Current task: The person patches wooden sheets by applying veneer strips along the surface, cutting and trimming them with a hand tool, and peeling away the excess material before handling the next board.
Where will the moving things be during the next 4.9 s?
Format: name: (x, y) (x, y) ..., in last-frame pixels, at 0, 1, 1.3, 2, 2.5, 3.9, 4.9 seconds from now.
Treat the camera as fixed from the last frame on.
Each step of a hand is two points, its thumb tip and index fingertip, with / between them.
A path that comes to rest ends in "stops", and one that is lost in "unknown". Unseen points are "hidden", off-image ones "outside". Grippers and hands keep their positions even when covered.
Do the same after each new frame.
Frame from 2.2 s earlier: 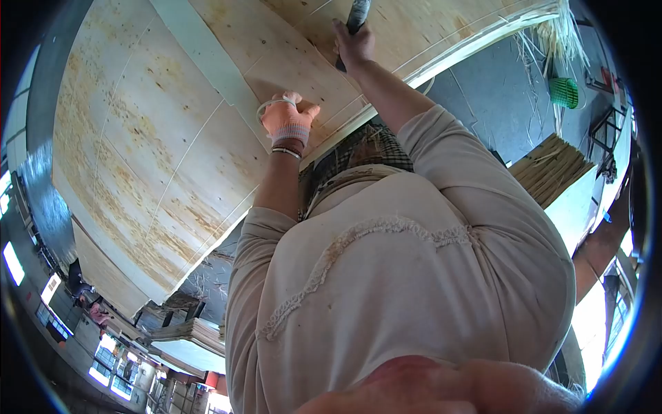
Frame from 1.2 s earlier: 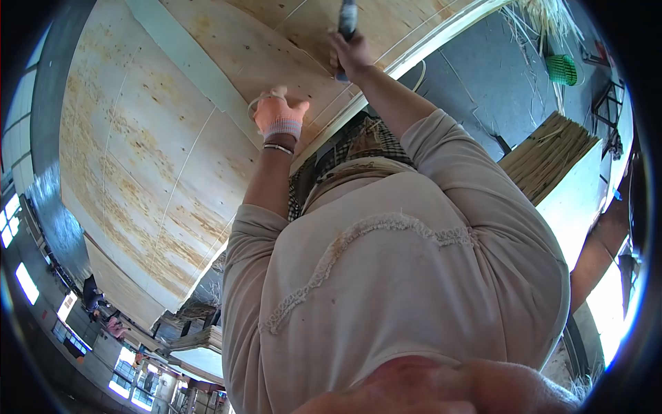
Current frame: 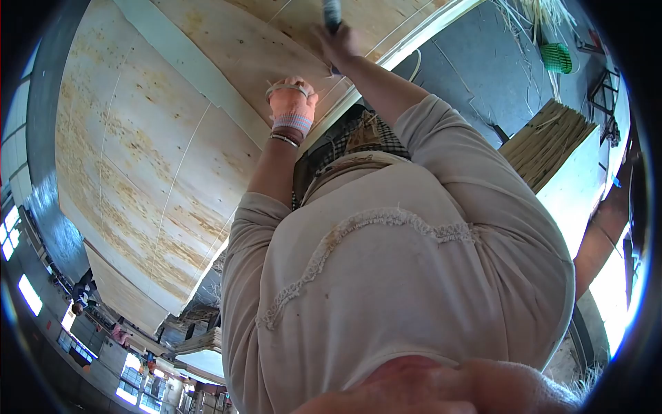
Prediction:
utility knife with taped handle: (333, 21) outside outside (243, 33) (214, 129) (107, 164) (137, 195)
long pale veneer strip: (184, 59) (184, 59) (184, 59) (184, 59) (128, 171) (143, 104) (143, 104)
thin roll of tape: (287, 92) (204, 7) (192, 2) (260, 116) (196, 274) (100, 168) (130, 198)
thin veneer sliver: (323, 77) (297, 59) (297, 59) hidden hidden hidden hidden
left hand: (312, 98)/(306, 95) (228, 2)/outside outside (281, 122)/(281, 122) (195, 264)/(199, 263) (104, 163)/(100, 155) (136, 196)/(130, 186)
right hand: (312, 29)/(325, 35) outside outside (241, 49)/(251, 41) (212, 146)/(221, 131) (108, 173)/(112, 170) (140, 207)/(144, 196)

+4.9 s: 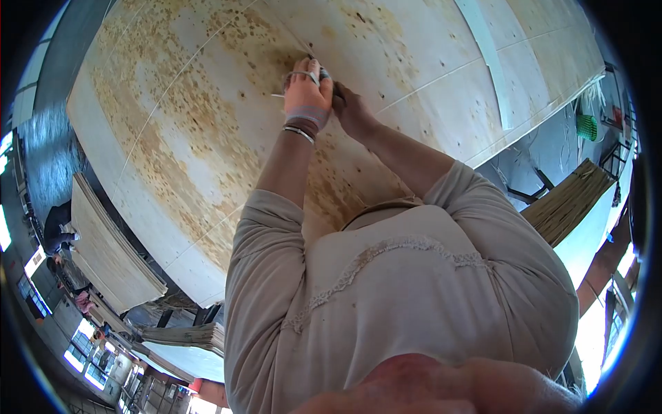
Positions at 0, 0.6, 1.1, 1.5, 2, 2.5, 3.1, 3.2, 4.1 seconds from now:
utility knife with taped handle: (327, 79) (346, 22) (279, 1) (314, 3) (336, 22) (391, 49) outside outside outside
thin roll of tape: (301, 78) (250, 132) (248, 131) (249, 130) (267, 82) (281, 87) (211, 134) stops
thin veneer sliver: hidden hidden hidden (280, 27) (280, 27) (272, 38) (209, 84) stops
left hand: (328, 78)/(315, 60) (270, 119)/(255, 106) (270, 118)/(256, 106) (269, 118)/(256, 106) (279, 64)/(266, 60) (301, 66)/(310, 84) (225, 120)/(216, 110) stops
right hand: (331, 97)/(331, 88) (334, 30)/(339, 32) outside (299, 7)/(309, 7) (318, 26)/(324, 28) (374, 50)/(377, 57) outside outside outside

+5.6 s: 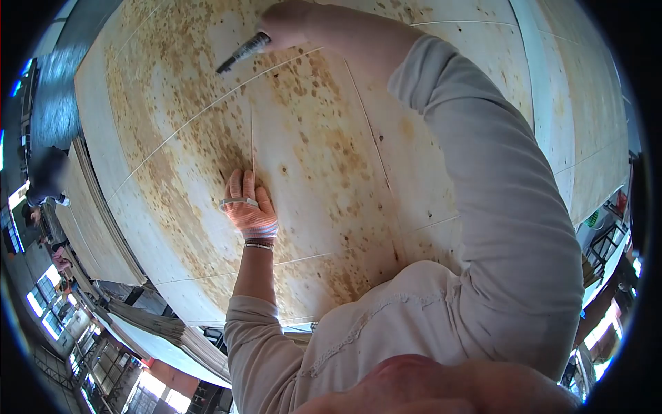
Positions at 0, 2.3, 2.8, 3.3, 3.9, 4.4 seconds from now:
utility knife with taped handle: (259, 42) hidden hidden hidden (494, 256) (528, 202)
long pale veneer strip: (536, 62) (536, 62) (536, 62) (536, 62) (536, 62) (522, 181)
thin roll of tape: (239, 203) hidden hidden (240, 200) (373, 281) (328, 332)

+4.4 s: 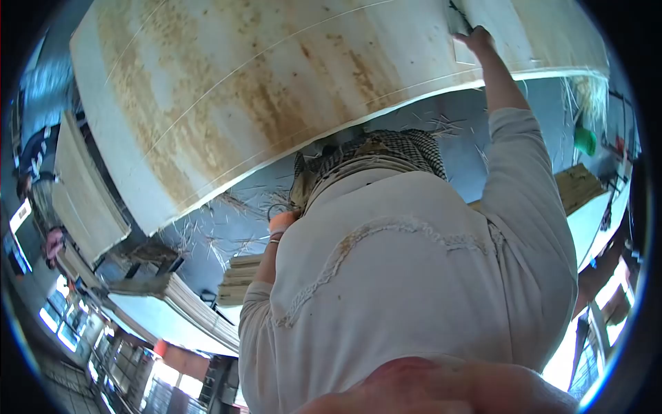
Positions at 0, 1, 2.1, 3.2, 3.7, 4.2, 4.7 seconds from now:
utility knife with taped handle: (465, 25) (195, 150) (124, 123) (123, 111) (137, 143) (113, 147) (119, 143)
long pale veneer strip: (458, 19) (188, 74) (193, 72) stops
thin roll of tape: (278, 212) (145, 222) (110, 164) stops
left hand: (299, 216)/(298, 212) (152, 211)/(153, 209) (119, 163)/(114, 153) stops
right hand: (452, 35)/(471, 32) (188, 157)/(193, 154) (124, 130)/(131, 126) (126, 119)/(131, 115) (138, 151)/(144, 147) (114, 147)/(112, 144) (122, 142)/(121, 139)

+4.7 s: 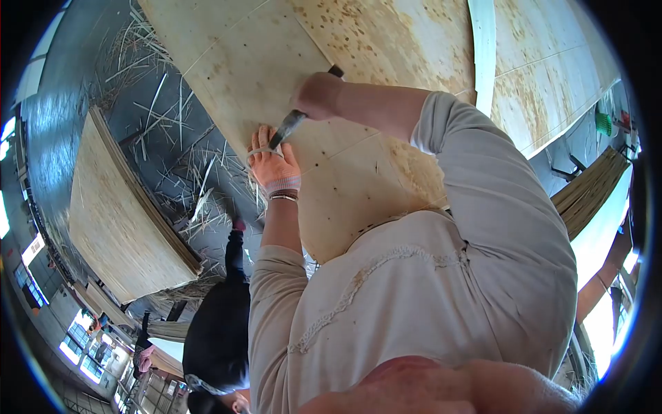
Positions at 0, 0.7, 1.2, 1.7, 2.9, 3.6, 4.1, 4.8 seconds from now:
utility knife with taped handle: (300, 112) (291, 68) (403, 29) (437, 118) (483, 140) (349, 170) (341, 158) (239, 20)
long pale veneer strip: (483, 41) (483, 41) (483, 41) (483, 41) (472, 98) (379, 66) (404, 15) outside
thin roll of tape: (264, 154) (264, 154) (261, 153) outside (294, 263) (234, 290) (91, 305) hidden
left hand: (287, 145)/(275, 127) (285, 145)/(273, 128) (285, 137)/(271, 124) outside/(273, 6) (313, 257)/(306, 251) (257, 292)/(257, 283) (121, 346)/(123, 343) unknown
right hand: (310, 111)/(307, 105) (294, 68)/(292, 62) (387, 18)/(385, 29) (421, 110)/(424, 123) (468, 146)/(484, 141) (329, 164)/(339, 168) (322, 153)/(334, 158) (175, 3)/(181, 2)

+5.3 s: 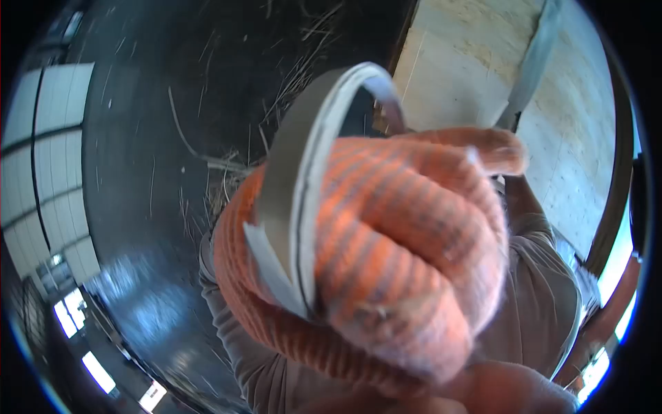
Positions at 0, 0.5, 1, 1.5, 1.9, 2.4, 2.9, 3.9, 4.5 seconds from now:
utility knife with taped handle: (513, 126) (436, 58) (424, 14) (479, 71) (530, 119) (554, 139) (545, 134) (492, 86) (532, 80)
long pale veneer strip: (538, 57) (484, 46) (482, 18) (533, 18) stops
thin roll of tape: (316, 176) outside outside outside (499, 6) stops
left hand: (436, 346)/(430, 331) outside (422, 6)/(425, 8) outside (500, 19)/(509, 20) stops
right hand: (496, 134)/(498, 138) (419, 53)/(420, 59) (408, 6)/(410, 8) (487, 62)/(478, 72) (531, 110)/(527, 122) (554, 133)/(549, 143) (543, 129)/(540, 136) (492, 80)/(489, 89) (531, 79)/(533, 83)

